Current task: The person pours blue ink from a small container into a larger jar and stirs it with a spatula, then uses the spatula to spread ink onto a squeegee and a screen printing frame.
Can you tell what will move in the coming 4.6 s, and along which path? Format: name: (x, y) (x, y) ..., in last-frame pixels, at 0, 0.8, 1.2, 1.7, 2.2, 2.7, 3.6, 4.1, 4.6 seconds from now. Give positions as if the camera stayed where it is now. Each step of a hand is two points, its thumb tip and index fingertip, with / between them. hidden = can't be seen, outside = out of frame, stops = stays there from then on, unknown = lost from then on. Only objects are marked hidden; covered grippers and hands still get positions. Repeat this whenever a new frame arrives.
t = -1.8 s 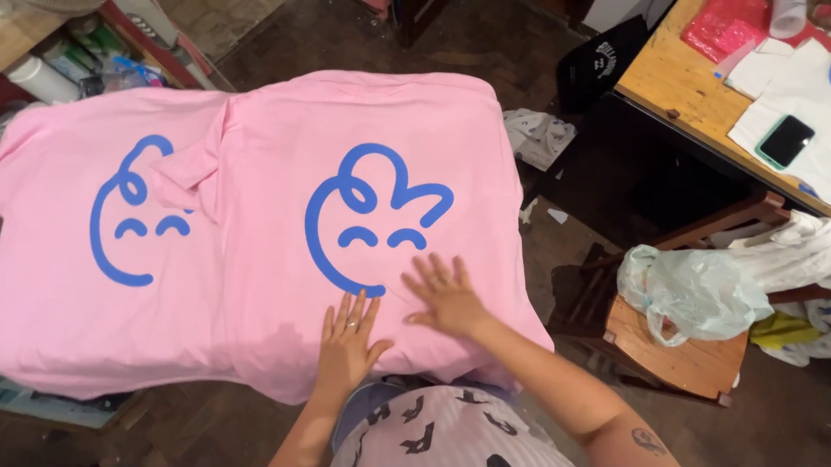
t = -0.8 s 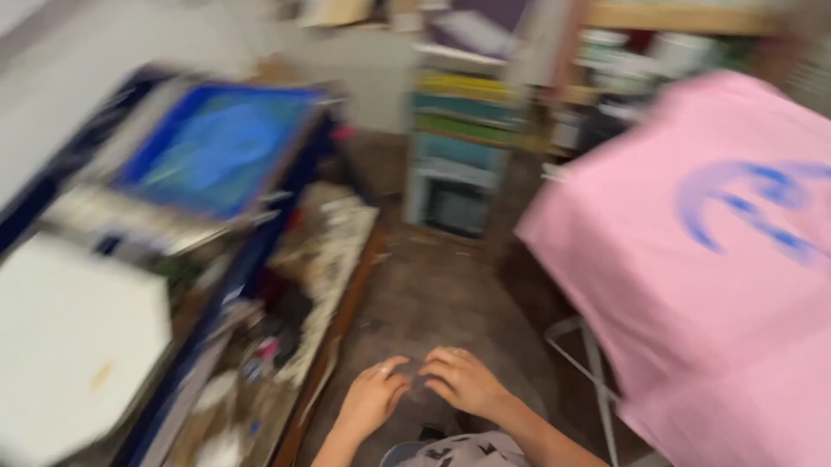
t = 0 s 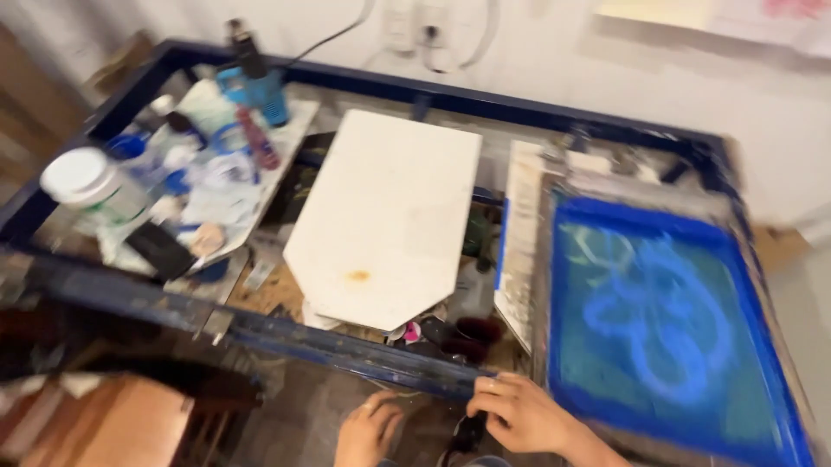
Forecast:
white ink jar with green label: (106, 198) (106, 198) (110, 202) (242, 227) (339, 252) (337, 245) (333, 235) stops
round white jar lid: (75, 174) (75, 174) (97, 183) (219, 194) (342, 225) (433, 206) (421, 207) stops
small Crema cup of blue ink: (130, 153) (130, 153) (130, 153) (130, 153) (130, 153) (130, 153) (151, 157) (146, 127) (231, 181)
ink-covered metal spatula: hidden hidden (104, 141) (104, 141) (104, 141) (104, 141) (104, 141) (147, 144) (265, 192)
left hand: (400, 418)/(400, 413) (148, 207)/(57, 200) (154, 216)/(98, 198) (282, 261)/(267, 212) (348, 301)/(373, 238) (343, 290)/(348, 230) (197, 181)/(162, 162) (193, 168)/(158, 123) (257, 237)/(290, 187)
right hand: (492, 408)/(471, 413) (315, 252)/(311, 254) (125, 216)/(123, 200) (244, 234)/(266, 190) (347, 260)/(357, 225) (466, 212)/(459, 204) (93, 153)/(83, 118) (146, 169)/(164, 159) (302, 200)/(297, 198)

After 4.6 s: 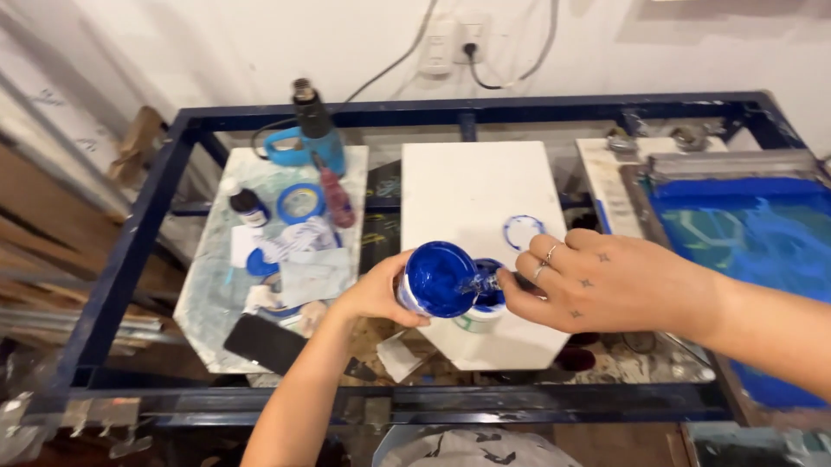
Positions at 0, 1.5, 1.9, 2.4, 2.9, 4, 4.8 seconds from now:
small Crema cup of blue ink: (439, 279) (487, 238) (485, 252) (488, 264) (490, 258) stops
ink-covered metal spatula: (480, 282) (504, 280) (517, 298) (517, 280) (518, 279) (499, 317) (520, 277)
left hand: (430, 323)/(443, 258) (450, 249)/(478, 215) (436, 262)/(480, 231) (426, 244)/(481, 240) (426, 248)/(486, 237) (437, 254)/(493, 235) (437, 256)/(490, 235)
right hand: (538, 281)/(525, 281) (524, 311)/(521, 298) (537, 324)/(528, 307) (530, 296)/(530, 288) (531, 304)/(532, 292) (511, 342)/(502, 331) (528, 300)/(532, 285)

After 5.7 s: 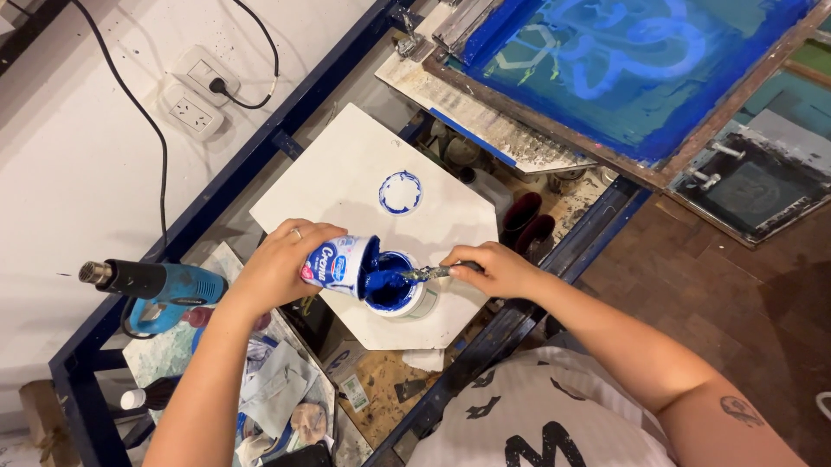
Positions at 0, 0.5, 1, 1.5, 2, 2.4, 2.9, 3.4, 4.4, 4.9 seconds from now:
small Crema cup of blue ink: (341, 265) (347, 267) (343, 263) (297, 244) (303, 245) (307, 251) (309, 264) (292, 260) (297, 269) (297, 275)
ink-covered metal spatula: (423, 274) (407, 250) (419, 273) (423, 267) (452, 263) (483, 259) (464, 256) (440, 271) (446, 272) (499, 270)
left hand: (318, 284)/(343, 235) (324, 291)/(351, 235) (325, 277)/(344, 234) (286, 261)/(286, 216) (296, 262)/(290, 216) (303, 269)/(286, 223) (318, 280)/(287, 241) (306, 277)/(264, 240) (315, 286)/(267, 247) (312, 282)/(268, 252)
right hand: (451, 271)/(448, 272) (439, 258)/(427, 251) (443, 263)/(441, 271) (468, 265)/(458, 263) (493, 268)/(485, 266) (530, 261)/(523, 259) (510, 256)/(498, 252) (481, 268)/(469, 264) (491, 256)/(484, 266) (547, 249)/(551, 266)

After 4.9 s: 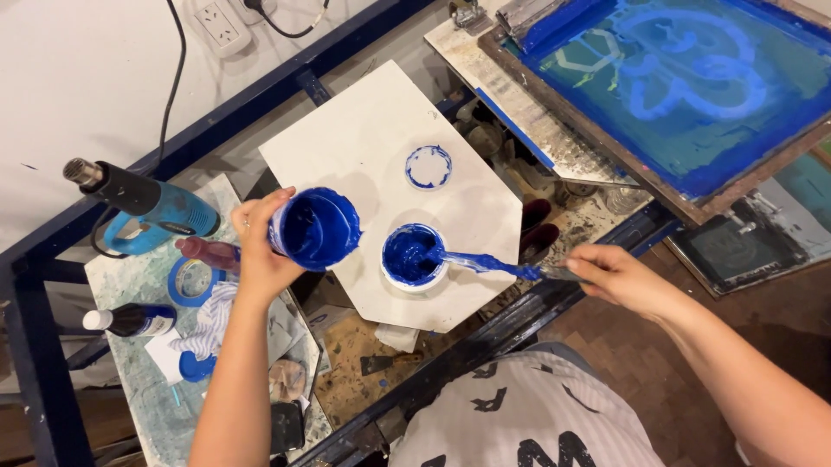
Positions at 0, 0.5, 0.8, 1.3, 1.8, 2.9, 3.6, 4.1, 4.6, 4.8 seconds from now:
small Crema cup of blue ink: (314, 228) (355, 238) (357, 259) (359, 252) (362, 240) (360, 221) (303, 213) (294, 228) (358, 220) (368, 224)
ink-covered metal spatula: (513, 270) (484, 238) (397, 256) (418, 249) (410, 245) (442, 257) (458, 260) (508, 252) (420, 212) (430, 221)
left hand: (328, 240)/(291, 198) (360, 257)/(332, 203) (364, 267)/(342, 213) (360, 257)/(340, 204) (364, 248)/(345, 196) (339, 218)/(353, 221) (291, 205)/(252, 197) (291, 205)/(242, 193) (342, 215)/(343, 186) (350, 217)/(357, 187)
right hand: (567, 260)/(567, 277) (568, 259)/(540, 241) (429, 271)/(413, 264) (446, 266)/(435, 265) (462, 266)/(434, 247) (472, 256)/(465, 260) (497, 273)/(489, 261) (566, 275)/(555, 268) (463, 227)/(444, 214) (461, 232)/(452, 224)

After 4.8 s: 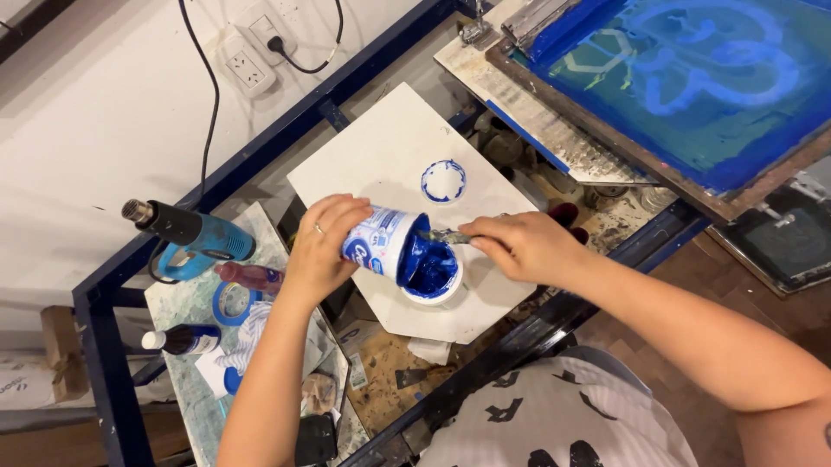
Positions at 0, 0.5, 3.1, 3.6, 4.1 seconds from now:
ink-covered metal spatula: (444, 236) (464, 268) (830, 80) outside outside
metal squeegee with blue-inked blade: (539, 22) (539, 22) (539, 22) (559, 28) (557, 12)
left hand: (369, 237)/(372, 209) (372, 222)/(375, 194) (481, 123)/(457, 93) (557, 7)/(519, 24) outside/(518, 13)
right hand: (475, 245)/(466, 237) (502, 261)/(500, 270) outside unknown

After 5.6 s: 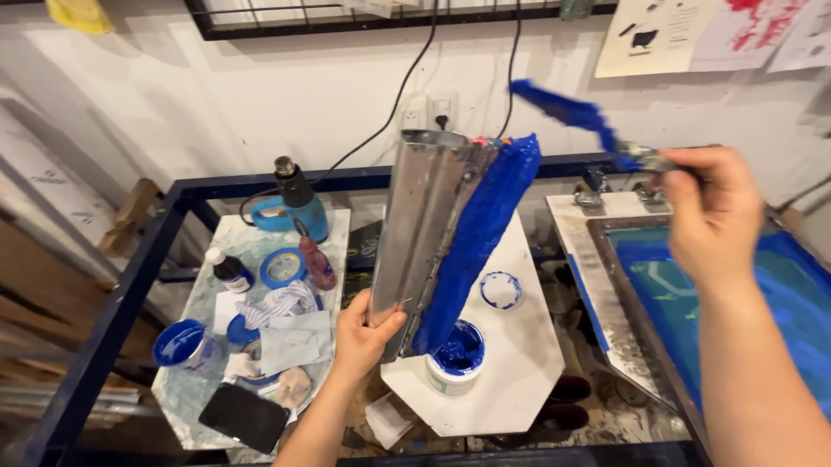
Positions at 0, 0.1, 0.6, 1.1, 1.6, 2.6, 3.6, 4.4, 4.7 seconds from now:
ink-covered metal spatula: (604, 132) (585, 132) (604, 136) (598, 125) (553, 164) (500, 266) (493, 333) (547, 361) (571, 257)
metal squeegee with blue-inked blade: (445, 244) (439, 240) (455, 232) (449, 226) (437, 208) (408, 202) (404, 207) (406, 215) (401, 215)
left hand: (401, 313)/(394, 299) (401, 310)/(392, 294) (419, 300)/(408, 290) (416, 295)/(407, 280) (399, 290)/(396, 264) (388, 270)/(382, 263) (389, 266)/(381, 264) (393, 277)/(385, 274) (390, 279)/(389, 261)
right hand: (674, 169)/(672, 159) (655, 168)/(649, 161) (675, 168)/(667, 160) (680, 142)/(675, 137) (629, 157)/(624, 161) (548, 264)/(550, 263) (527, 329)/(530, 332) (596, 375)/(589, 372) (639, 282)/(632, 277)

